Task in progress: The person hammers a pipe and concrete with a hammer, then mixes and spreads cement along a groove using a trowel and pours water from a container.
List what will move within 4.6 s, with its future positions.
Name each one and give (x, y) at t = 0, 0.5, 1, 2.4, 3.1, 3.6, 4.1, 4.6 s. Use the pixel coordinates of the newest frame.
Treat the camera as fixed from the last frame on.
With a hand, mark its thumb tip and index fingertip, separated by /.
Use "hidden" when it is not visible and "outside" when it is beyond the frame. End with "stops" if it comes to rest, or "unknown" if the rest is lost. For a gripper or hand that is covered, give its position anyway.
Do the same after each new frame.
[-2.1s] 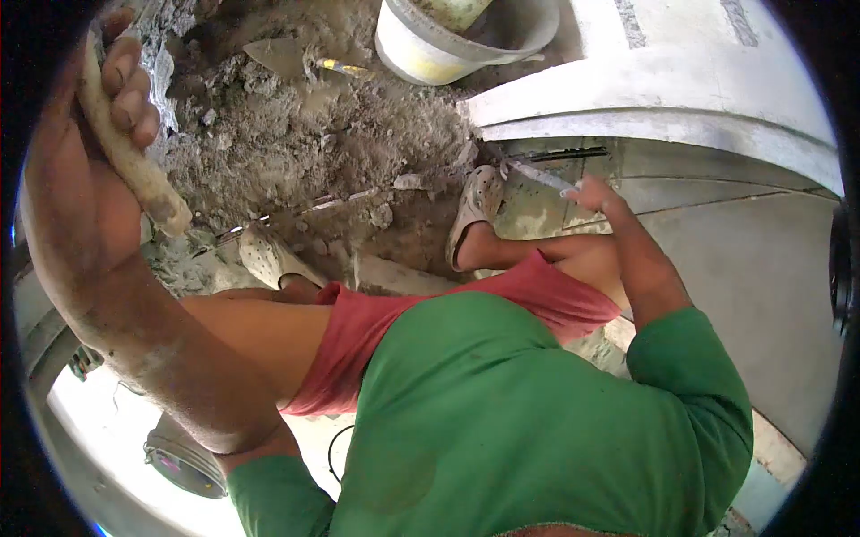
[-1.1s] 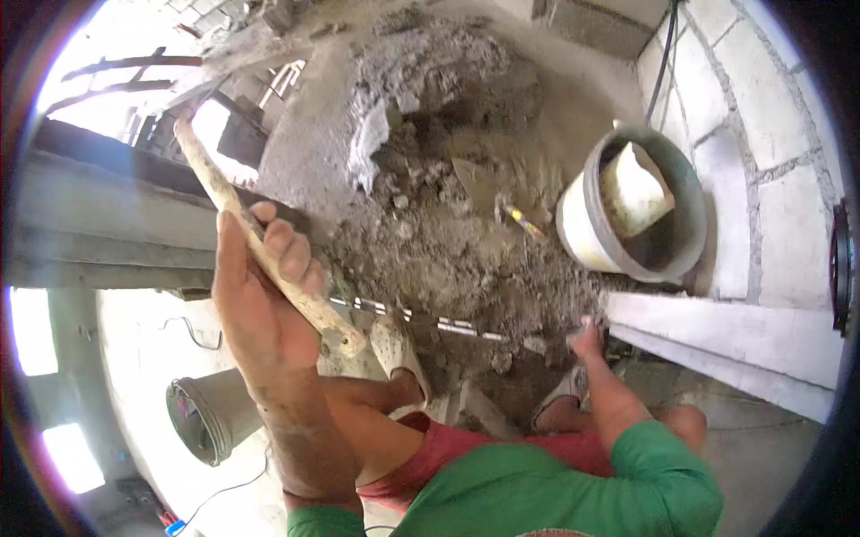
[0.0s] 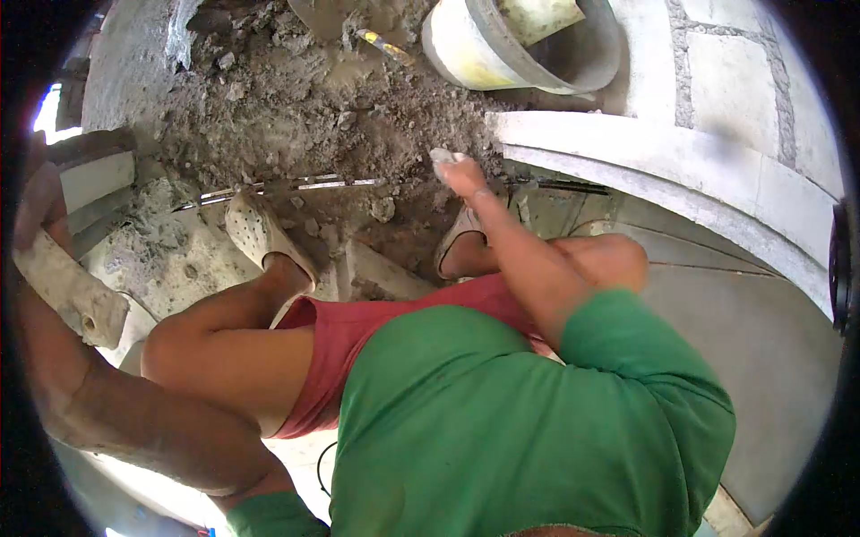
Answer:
pointed trowel with yellow handle: (349, 30) (349, 30) (349, 30) hidden (350, 34) (359, 36) (329, 188) (316, 189)
flat grey concrete chunk: (442, 161) (440, 187) hidden hidden hidden hidden hidden hidden
right hand: (439, 161)/(447, 163) (436, 200)/(448, 188) outside outside (378, 41)/(383, 34) (369, 38)/(374, 61) (352, 195)/(373, 188) (338, 200)/(357, 191)

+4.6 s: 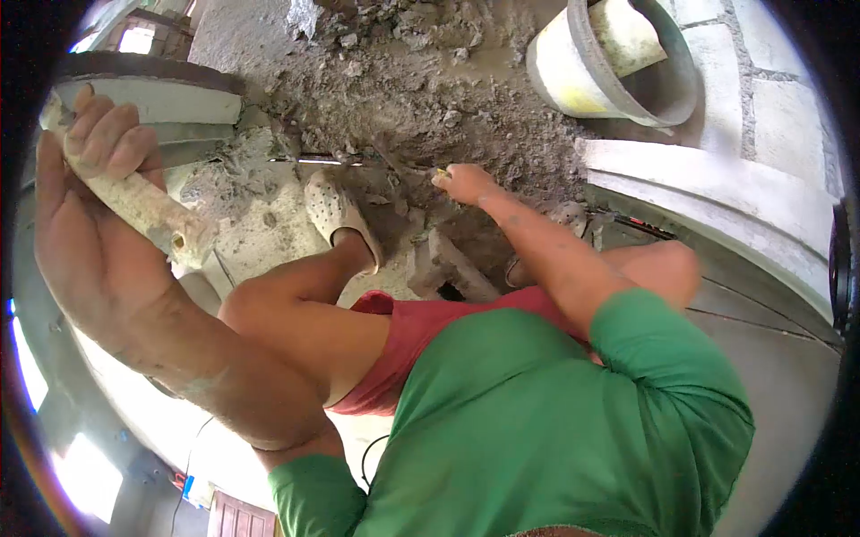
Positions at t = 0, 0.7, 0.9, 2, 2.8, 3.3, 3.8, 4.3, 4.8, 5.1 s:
hammer with pale handle: (101, 181) (102, 235) (98, 244) (126, 240) (150, 152) (142, 142) (109, 161) (119, 161) (128, 148) (128, 181)
pointed trowel with yellow handle: (417, 169) (330, 151) (332, 152) (483, 187) (543, 192) (517, 204) (581, 214) (544, 209) (513, 182) (538, 207)
left hand: (58, 135)/(81, 107) (59, 180)/(62, 143) (60, 196)/(55, 172) (62, 177)/(89, 108) (135, 82)/(143, 56) unknown
right hand: (436, 183)/(453, 181) (352, 163)/(371, 165) (359, 159)/(374, 158) (505, 195)/(522, 191) (563, 202)/(568, 198) (523, 208)/(517, 220) (554, 203)/(555, 211) (507, 225)/(509, 227) (489, 191)/(484, 192) (541, 231)/(540, 235)

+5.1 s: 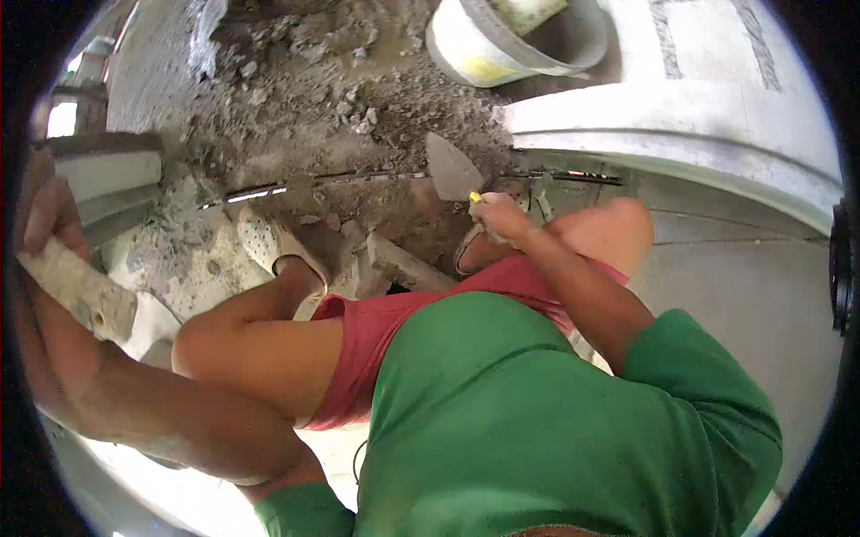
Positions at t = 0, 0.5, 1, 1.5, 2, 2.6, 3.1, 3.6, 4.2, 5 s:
hammer with pale handle: (47, 266) (55, 255) (58, 251) (65, 287) (75, 281) (55, 189) (59, 184) hidden hidden hidden
pointed trowel with yellow handle: (465, 184) (336, 236) (348, 237) (375, 153) (413, 165) (416, 157) (390, 140) (430, 173) outside (284, 137)
right hand: (475, 207)/(475, 211) (350, 234)/(373, 229) (367, 230)/(390, 224) (392, 154)/(408, 152) (432, 163)/(449, 155) (432, 157)/(446, 151) (400, 148)/(413, 139) (441, 178)/(453, 165) outside (282, 146)/(278, 162)

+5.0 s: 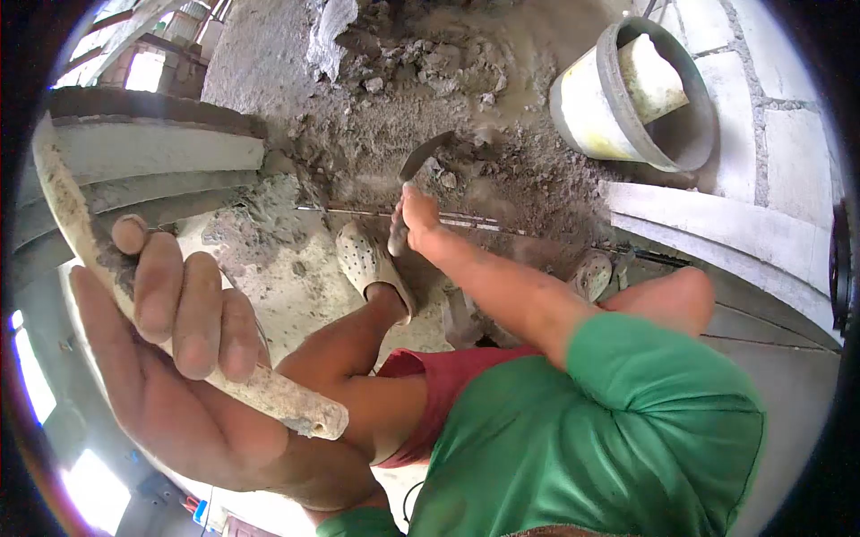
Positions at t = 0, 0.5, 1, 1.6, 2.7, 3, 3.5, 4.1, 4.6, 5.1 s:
hammer with pale handle: (128, 302) (140, 286) (155, 312) (310, 311) (393, 226) (289, 256) (256, 349) (308, 352) (182, 351) (394, 176)
pointed trowel with yellow handle: (411, 172) (352, 147) (506, 139) (541, 129) (567, 178) (559, 228) (499, 206) (572, 246) (546, 235) (549, 204)
left hand: (87, 283)/(134, 229) (96, 284)/(154, 229) (91, 287)/(151, 220) (165, 224)/(380, 109) (321, 115)/(450, 119) (242, 151)/(331, 120) (135, 268)/(226, 182) (201, 325)/(287, 104) (87, 324)/(110, 194) (394, 190)/(383, 202)
right hand: (408, 180)/(400, 195) (349, 162)/(357, 173) (500, 165)/(507, 162) (551, 163)/(551, 153) (573, 211)/(575, 203) (540, 247)/(544, 245) (468, 200)/(472, 200) (552, 244)/(554, 251) (568, 257)/(580, 251) (566, 218)/(575, 213)

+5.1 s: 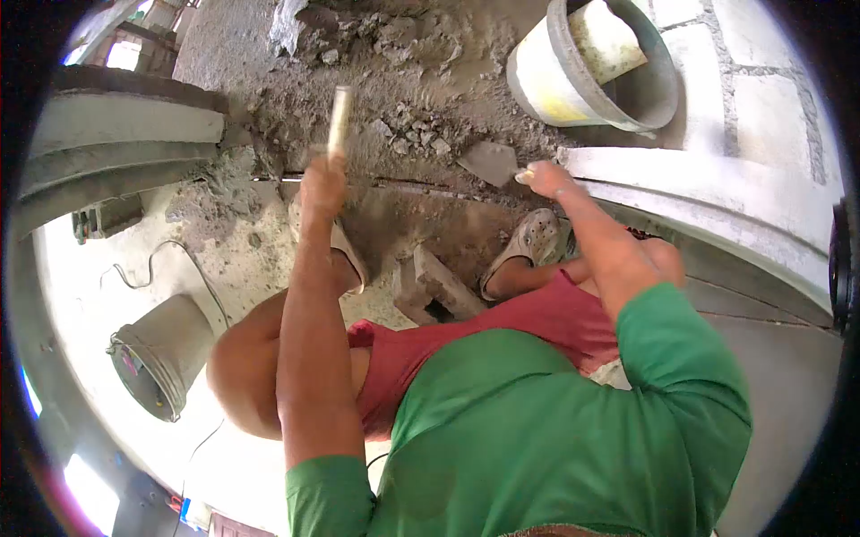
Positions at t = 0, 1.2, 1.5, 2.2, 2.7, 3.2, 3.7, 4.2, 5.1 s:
hammer with pale handle: (337, 134) (58, 214) (46, 250) (56, 236) (52, 246) (51, 229) (48, 235) (44, 246) (48, 203)
pointed trowel with yellow handle: (503, 168) (430, 67) outside (280, 162) (269, 160) (278, 158) (265, 141) (287, 137) (300, 156)
right hand: (521, 181)/(531, 177) (462, 67)/(481, 61) outside (295, 149)/(305, 157) (289, 151)/(306, 161) (301, 157)/(318, 169) (284, 150)/(295, 163) (291, 159)/(299, 168) (321, 161)/(336, 168)

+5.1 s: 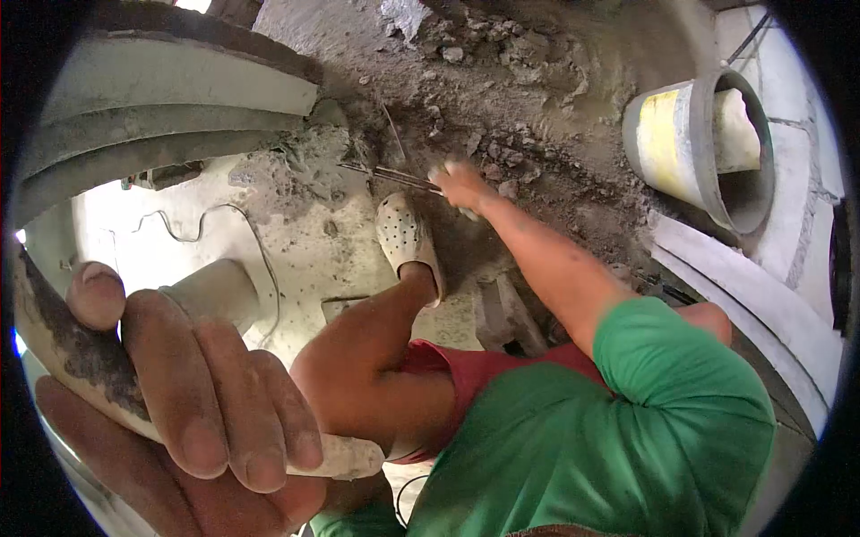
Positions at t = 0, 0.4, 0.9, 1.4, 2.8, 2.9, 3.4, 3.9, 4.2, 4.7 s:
hammer with pale handle: (107, 376) (146, 420) (140, 428) (185, 368) (266, 404) (272, 396) (59, 399) (147, 455) outside (126, 313)
pointed trowel with yellow handle: (408, 161) (435, 191) (442, 198) (480, 188) (522, 183) (525, 184) (574, 224) outside (625, 100) (624, 120)
left hand: (55, 394)/(99, 276) (80, 425)/(130, 294) (89, 439)/(112, 303) (90, 348)/(163, 182) (110, 400)/(239, 166) (114, 389)/(255, 166) unknown
right hand: (433, 174)/(444, 182) (455, 210)/(467, 214) (463, 204)/(476, 210) (503, 209)/(514, 207) (541, 194)/(549, 187) (546, 198)/(553, 189) (599, 239)/(603, 228) outside (656, 121)/(669, 138) (651, 145)/(650, 142)

